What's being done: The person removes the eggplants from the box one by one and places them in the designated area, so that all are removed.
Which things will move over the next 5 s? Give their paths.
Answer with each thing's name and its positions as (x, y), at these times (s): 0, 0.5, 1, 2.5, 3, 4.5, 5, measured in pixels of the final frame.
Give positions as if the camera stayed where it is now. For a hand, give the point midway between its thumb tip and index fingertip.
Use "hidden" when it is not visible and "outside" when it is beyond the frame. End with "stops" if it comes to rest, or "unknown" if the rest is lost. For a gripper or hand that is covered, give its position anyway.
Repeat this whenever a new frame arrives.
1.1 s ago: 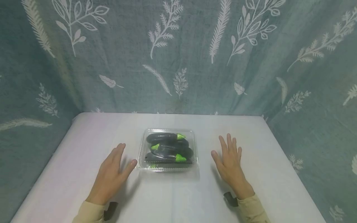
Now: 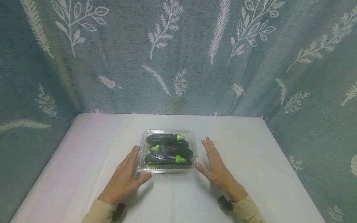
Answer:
left hand: (141, 159) (141, 158) (141, 156) (143, 154) (142, 154) (138, 142) (138, 129)
right hand: (195, 151) (183, 157) (184, 156) (184, 155) (183, 156) (193, 142) (195, 135)

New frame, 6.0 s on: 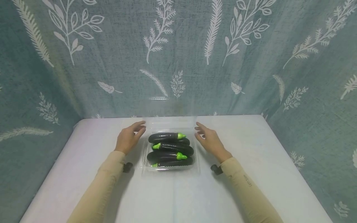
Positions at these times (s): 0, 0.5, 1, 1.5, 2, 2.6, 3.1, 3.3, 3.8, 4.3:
left hand: (141, 125) (142, 126) (142, 128) (139, 129) (132, 137) (135, 149) (143, 157) (145, 159) stops
right hand: (191, 128) (189, 128) (188, 130) (189, 130) (200, 132) (205, 130) (199, 132) (193, 133) (175, 141) (159, 156)

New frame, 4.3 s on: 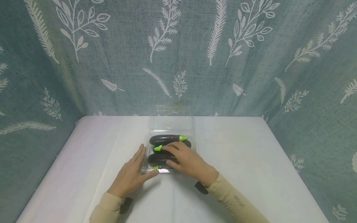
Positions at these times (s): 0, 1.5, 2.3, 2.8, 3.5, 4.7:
dark purple eggplant with green stem: (167, 159) (167, 159) (167, 158) (168, 156) (176, 151) (198, 142)
right hand: (160, 154) (160, 157) (160, 157) (162, 154) (172, 150) (194, 142)

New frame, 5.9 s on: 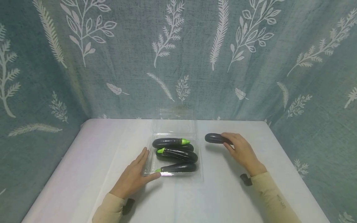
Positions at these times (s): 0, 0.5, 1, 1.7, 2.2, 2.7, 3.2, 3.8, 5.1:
right hand: (218, 139) (220, 139) (219, 138) (216, 137) (215, 136) (216, 136) (214, 136) (206, 134) (184, 143)

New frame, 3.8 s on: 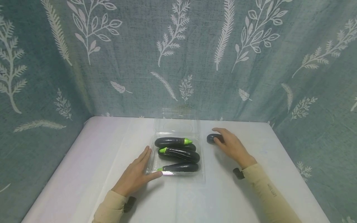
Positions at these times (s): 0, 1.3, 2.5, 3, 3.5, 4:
right hand: (209, 134) (187, 143) (179, 149) (177, 151) stops

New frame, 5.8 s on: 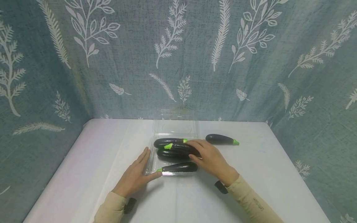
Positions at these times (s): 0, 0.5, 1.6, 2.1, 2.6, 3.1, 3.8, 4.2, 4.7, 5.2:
dark purple eggplant with green stem: (185, 149) (191, 146) (209, 142) (219, 142) (222, 143) (222, 144) stops
right hand: (183, 148) (190, 146) (205, 143) (215, 144) (220, 144) stops

